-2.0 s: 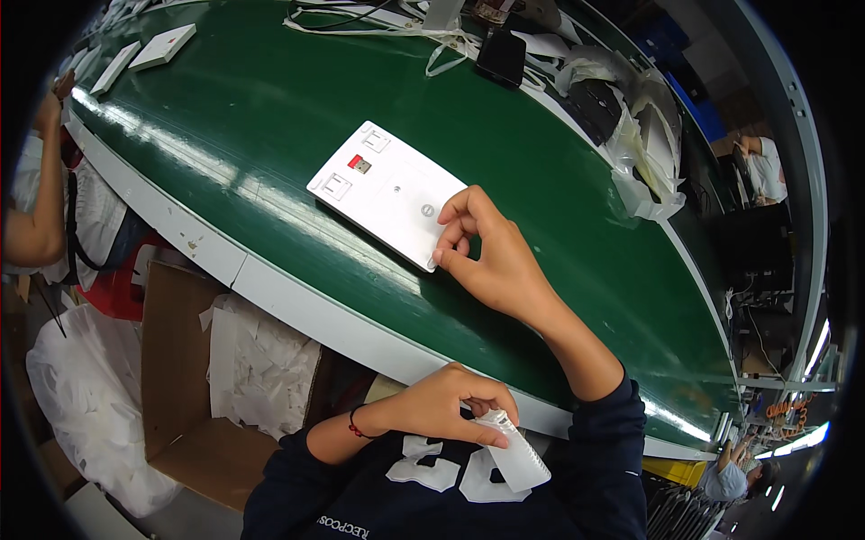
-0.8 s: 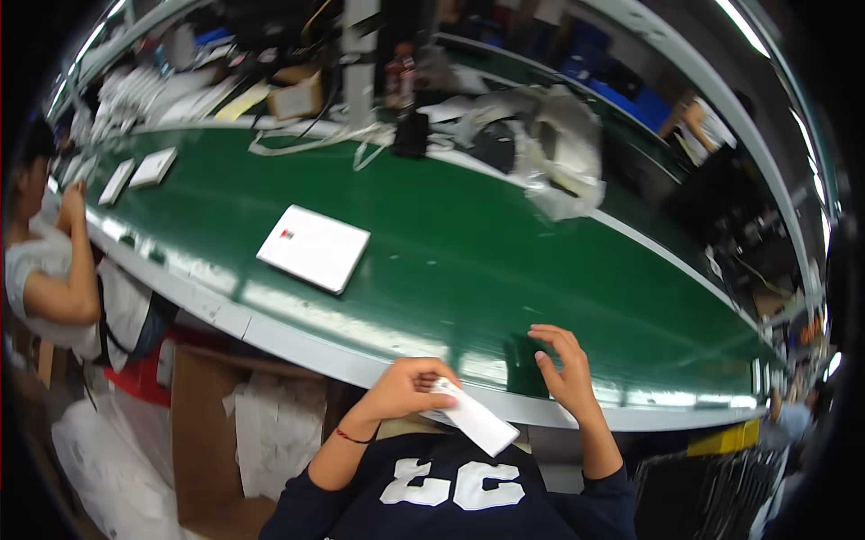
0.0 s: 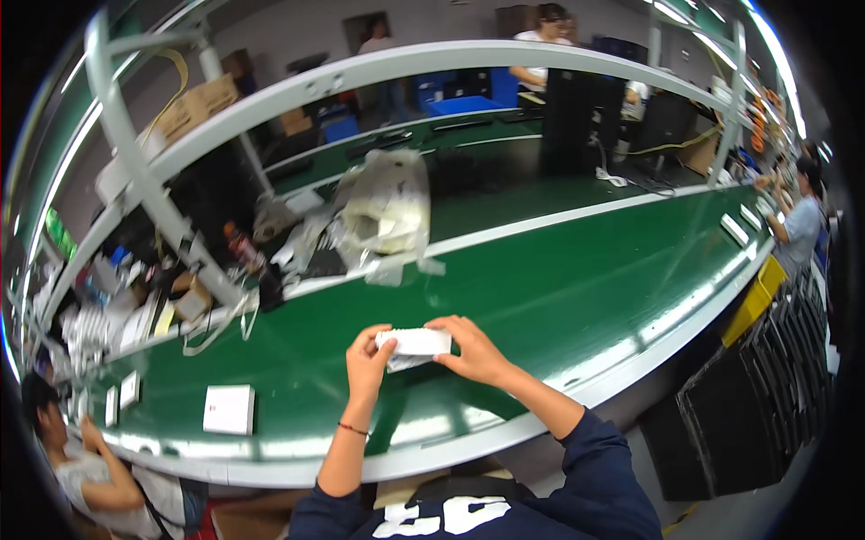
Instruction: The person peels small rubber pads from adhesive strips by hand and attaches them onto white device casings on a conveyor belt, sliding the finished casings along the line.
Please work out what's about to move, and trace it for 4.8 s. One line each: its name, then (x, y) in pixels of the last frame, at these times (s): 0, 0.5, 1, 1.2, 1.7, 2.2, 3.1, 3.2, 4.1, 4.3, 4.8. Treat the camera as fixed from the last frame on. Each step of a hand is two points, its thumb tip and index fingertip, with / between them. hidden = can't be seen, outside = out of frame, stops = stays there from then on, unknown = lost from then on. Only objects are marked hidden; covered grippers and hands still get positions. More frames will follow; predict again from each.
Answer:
white rubber pad adhesive sheets: (414, 344) (416, 349) (420, 356) (418, 352) (424, 350) (431, 352) (426, 359) (424, 358) (424, 356) (425, 355) (432, 352)
left hand: (393, 347)/(387, 330) (403, 359)/(392, 338) (400, 362)/(398, 353) (400, 358)/(400, 353) (405, 355)/(406, 350) (414, 362)/(416, 350) (406, 369)/(408, 358) (409, 367)/(411, 355) (418, 366)/(413, 353) (420, 364)/(414, 351) (426, 360)/(421, 349)
right hand: (440, 358)/(429, 331) (451, 347)/(438, 323) (452, 356)/(438, 330) (450, 355)/(435, 327) (451, 356)/(436, 327) (456, 357)/(445, 334) (451, 361)/(439, 339) (453, 359)/(442, 337) (456, 351)/(438, 330) stops

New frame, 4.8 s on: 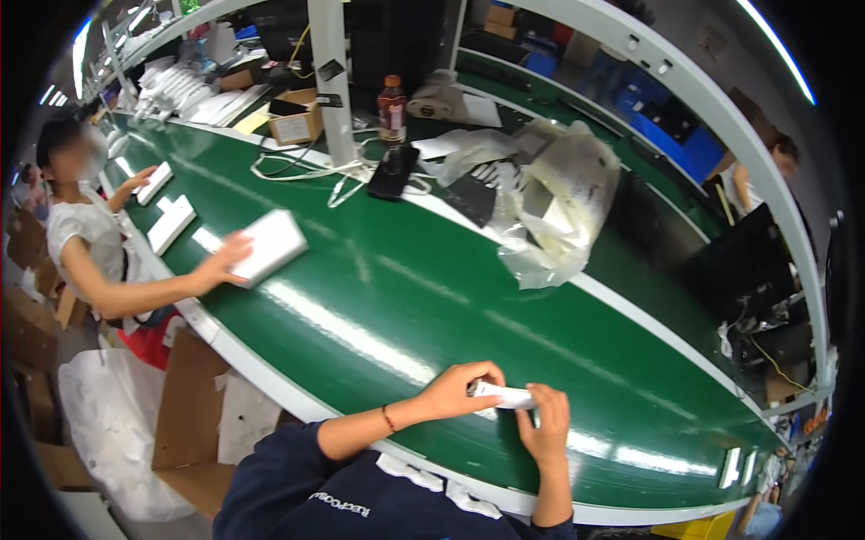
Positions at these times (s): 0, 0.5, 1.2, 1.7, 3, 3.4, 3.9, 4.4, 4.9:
white rubber pad adhesive sheets: (504, 396) (492, 392) (494, 385) (499, 381) (505, 442) (462, 477) (398, 459) (466, 461) (476, 467)
white device casing: (268, 247) (268, 247) (598, 354) (604, 384) (642, 482) stops
white device casing: (172, 224) (172, 224) (172, 224) (172, 224) (172, 224) (172, 224) (172, 224) (307, 254) (336, 318)
left hand: (495, 401)/(499, 387) (485, 400)/(494, 383) (485, 397)/(490, 379) (488, 393)/(493, 375) (489, 452)/(505, 429) (454, 453)/(477, 429) (413, 368)/(416, 361) (306, 275)/(288, 223) (351, 350)/(319, 297)
right hand: (523, 410)/(530, 391) (517, 407)/(522, 385) (553, 387)/(596, 355) (580, 405)/(616, 386) (528, 488)/(558, 451) (497, 479)/(503, 472) (431, 478)/(429, 466) (499, 468)/(503, 467) (508, 477)/(513, 475)

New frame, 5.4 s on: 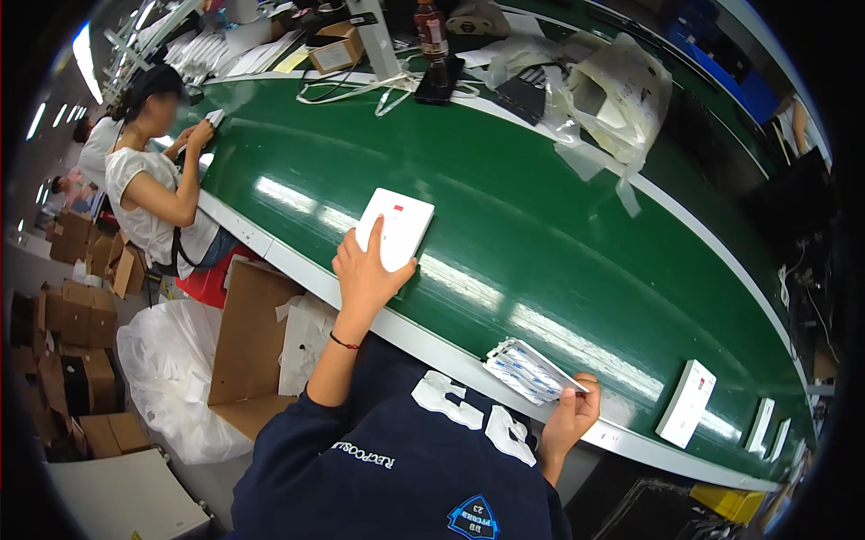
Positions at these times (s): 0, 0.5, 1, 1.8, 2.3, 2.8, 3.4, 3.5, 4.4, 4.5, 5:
white device casing: (392, 234) (321, 184) stops
left hand: (409, 263)/(378, 219) (338, 481)/(369, 485) (255, 471)/(262, 480) (226, 490)/(299, 515) (233, 473)/(316, 502) (232, 471)/(311, 500) (230, 452)/(306, 501) (234, 456)/(312, 502) (237, 454)/(312, 506) (249, 459)/(318, 503) (370, 526)/outside

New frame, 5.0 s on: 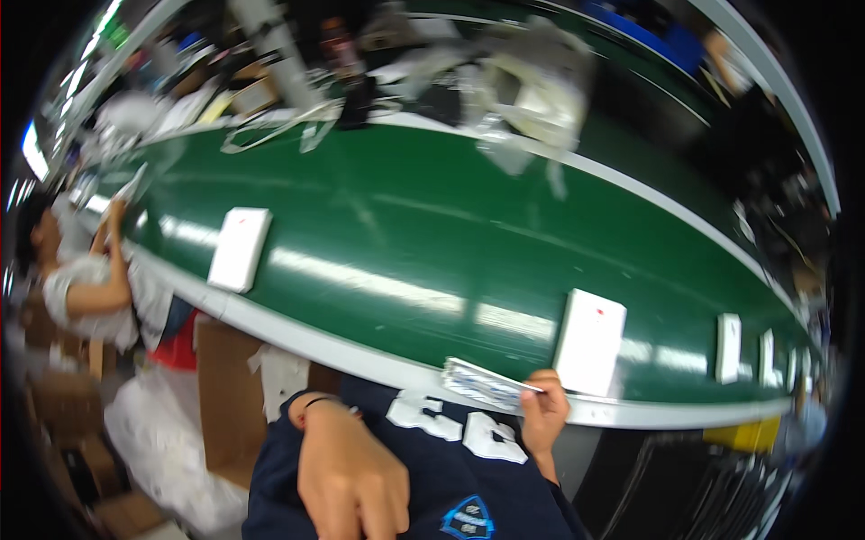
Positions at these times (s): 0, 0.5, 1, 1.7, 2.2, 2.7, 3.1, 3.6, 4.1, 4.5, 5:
white rubber pad adhesive sheets: (487, 385) (523, 375) (489, 297) (511, 285) (513, 283) (517, 298) (511, 298) (510, 295) (508, 296) (513, 301) (510, 311)
left hand: outside (468, 371)/(458, 366) (474, 259)/(503, 267) (461, 289)/(504, 271) (496, 316)/(500, 269) (490, 318)/(492, 270) (494, 321)/(494, 288) (502, 315)/(499, 291) (490, 315)/(492, 296) (501, 309)/(505, 310) (493, 315)/(494, 318)
right hand: (520, 392)/(521, 389) (551, 389)/(555, 385) (545, 313)/(534, 314) (528, 319)/(547, 284) (522, 320)/(546, 290) (522, 323)/(548, 297) (521, 324)/(540, 296) (529, 315)/(538, 298) (532, 312)/(536, 305) (528, 322)/(530, 317) (525, 327)/(530, 325)

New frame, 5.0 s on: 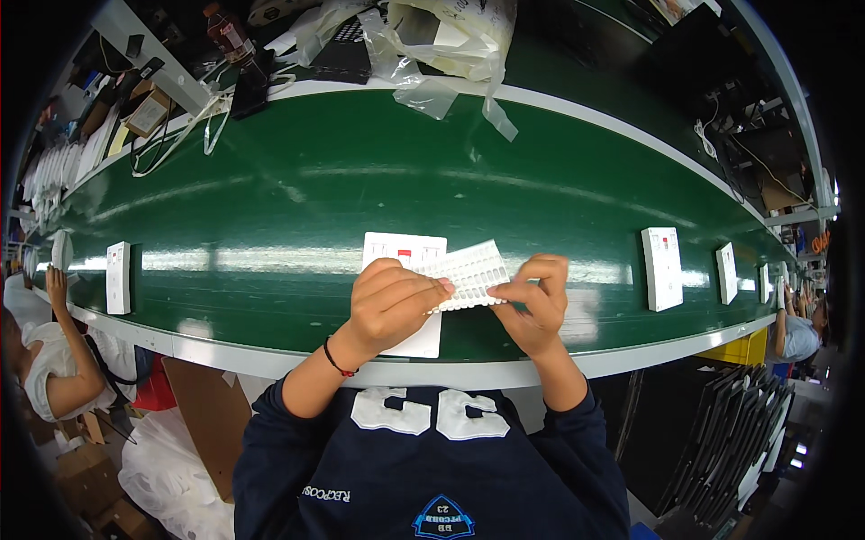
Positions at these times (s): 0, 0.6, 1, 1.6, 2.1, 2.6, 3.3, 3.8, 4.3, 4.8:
white rubber pad adhesive sheets: (462, 278) (459, 289) (456, 304) (454, 311) (481, 315) (471, 302) (504, 317) (526, 339) (548, 332) (554, 308)
left hand: (442, 287)/(443, 292) (453, 297)/(453, 285) (448, 309)/(449, 300) (449, 313)/(449, 302) (465, 322)/(478, 309) (470, 334)/(488, 344) (463, 318)/(477, 323) (500, 341)/(495, 335) (528, 338)/(528, 333) (534, 320)/(525, 273)
right hand: (485, 294)/(491, 291) (479, 300)/(492, 289) (466, 311)/(476, 305) (462, 324)/(473, 315) (472, 315)/(477, 312) (489, 321)/(489, 320) (524, 329)/(519, 330) (538, 350)/(547, 334) (557, 330)/(565, 330) (585, 299)/(591, 290)

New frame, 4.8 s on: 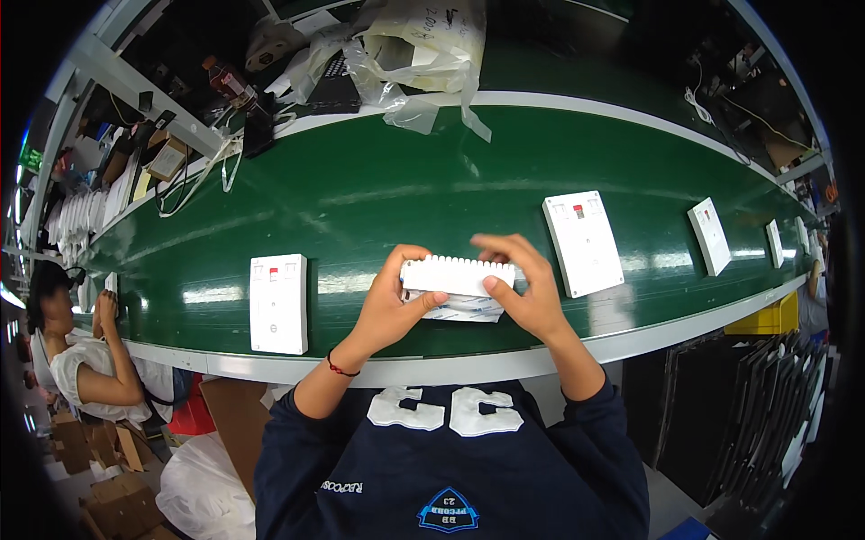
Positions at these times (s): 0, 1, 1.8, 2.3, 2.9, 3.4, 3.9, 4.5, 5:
white rubber pad adhesive sheets: (458, 285) (496, 356) (506, 324) (511, 322) (502, 323) (499, 306) (488, 306) (493, 297) (484, 264)
white device casing: (584, 243) (584, 243) (584, 243) (584, 243) (587, 243) (613, 238) (603, 240) stops
left hand: (444, 296)/(430, 258) (492, 353)/(485, 337) (497, 322)/(485, 314) (504, 334)/(484, 324) (495, 322)/(483, 311) (471, 293)/(470, 265) (452, 293)/(452, 256) (458, 287)/(455, 248) (448, 257)/(442, 227)
right hand: (487, 275)/(490, 266) (503, 323)/(499, 325) (538, 303)/(548, 256) (531, 316)/(530, 278) (579, 288)/(609, 219) (613, 234)/(604, 185) (581, 209)/(563, 170) (572, 211)/(555, 180) (586, 256)/(584, 257)

